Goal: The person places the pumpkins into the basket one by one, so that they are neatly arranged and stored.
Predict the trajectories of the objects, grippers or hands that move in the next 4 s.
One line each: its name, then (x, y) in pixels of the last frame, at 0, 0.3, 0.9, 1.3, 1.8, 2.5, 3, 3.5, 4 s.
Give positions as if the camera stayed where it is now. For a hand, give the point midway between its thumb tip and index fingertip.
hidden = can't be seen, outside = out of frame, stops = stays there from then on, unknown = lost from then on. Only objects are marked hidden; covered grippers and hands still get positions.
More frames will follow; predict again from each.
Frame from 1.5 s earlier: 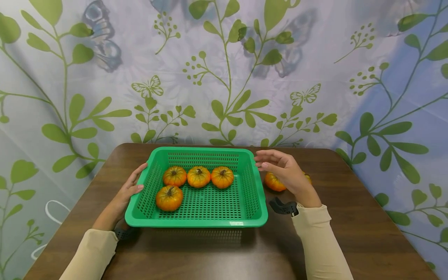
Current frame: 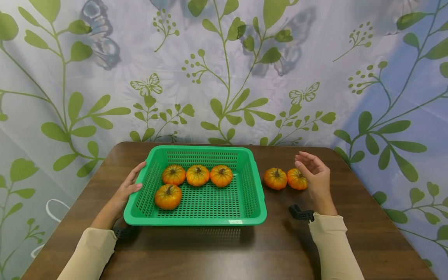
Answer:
right hand: (301, 158) (309, 159) (314, 165) (311, 170) (308, 173) (304, 177) (305, 178) (306, 176) (308, 172)

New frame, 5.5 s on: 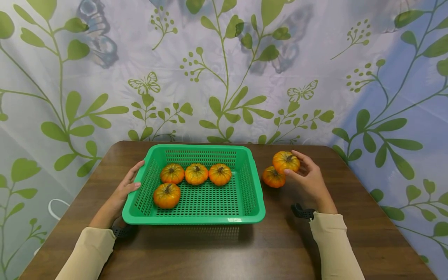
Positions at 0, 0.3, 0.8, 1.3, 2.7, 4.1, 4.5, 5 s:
small orange pumpkin: (286, 163) (280, 164) (272, 167) (265, 170) (243, 178) (215, 189) (209, 193) (204, 194)
left hand: (145, 172) (145, 173) (145, 172) (144, 172) (144, 172) (145, 184) stops
right hand: (293, 161) (287, 162) (279, 164) (271, 169) (249, 176) (219, 184) (214, 188) (207, 188)

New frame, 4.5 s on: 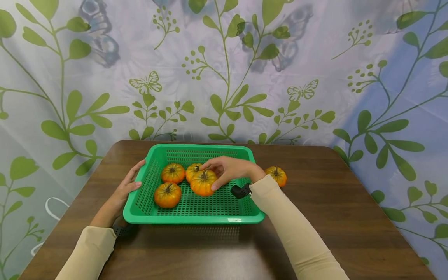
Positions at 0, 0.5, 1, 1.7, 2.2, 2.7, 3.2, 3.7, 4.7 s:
small orange pumpkin: (204, 183) (199, 184) (199, 190) (194, 192) stops
right hand: (209, 179) (203, 179) (201, 187) (197, 188) (195, 188) (198, 183) (199, 175) (201, 163) (211, 151)

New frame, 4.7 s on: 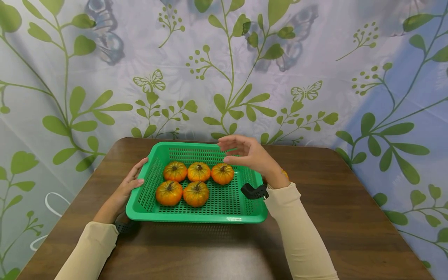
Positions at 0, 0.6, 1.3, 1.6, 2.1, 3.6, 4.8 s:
right hand: (223, 151) (247, 151) (268, 151) (275, 152) (286, 154) (289, 171) (285, 176)

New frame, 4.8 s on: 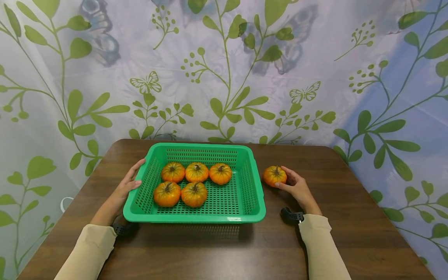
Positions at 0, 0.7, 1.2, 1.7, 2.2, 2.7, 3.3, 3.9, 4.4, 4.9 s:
small orange pumpkin: (275, 177) (276, 171) (276, 168) (273, 164) (270, 162) (264, 165) (256, 168) (247, 174) (239, 180) (230, 184)
right hand: (283, 175) (284, 170) (284, 167) (282, 163) (279, 161) (273, 163) (265, 167) (256, 174) (246, 179) (237, 183)

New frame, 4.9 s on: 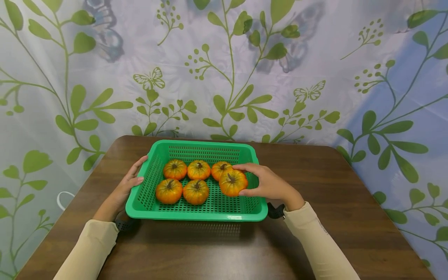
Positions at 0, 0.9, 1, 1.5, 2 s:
small orange pumpkin: (233, 183) (227, 190) (227, 191) (225, 193) (223, 194)
right hand: (239, 182) (230, 188) (230, 189) (230, 193) (230, 194)

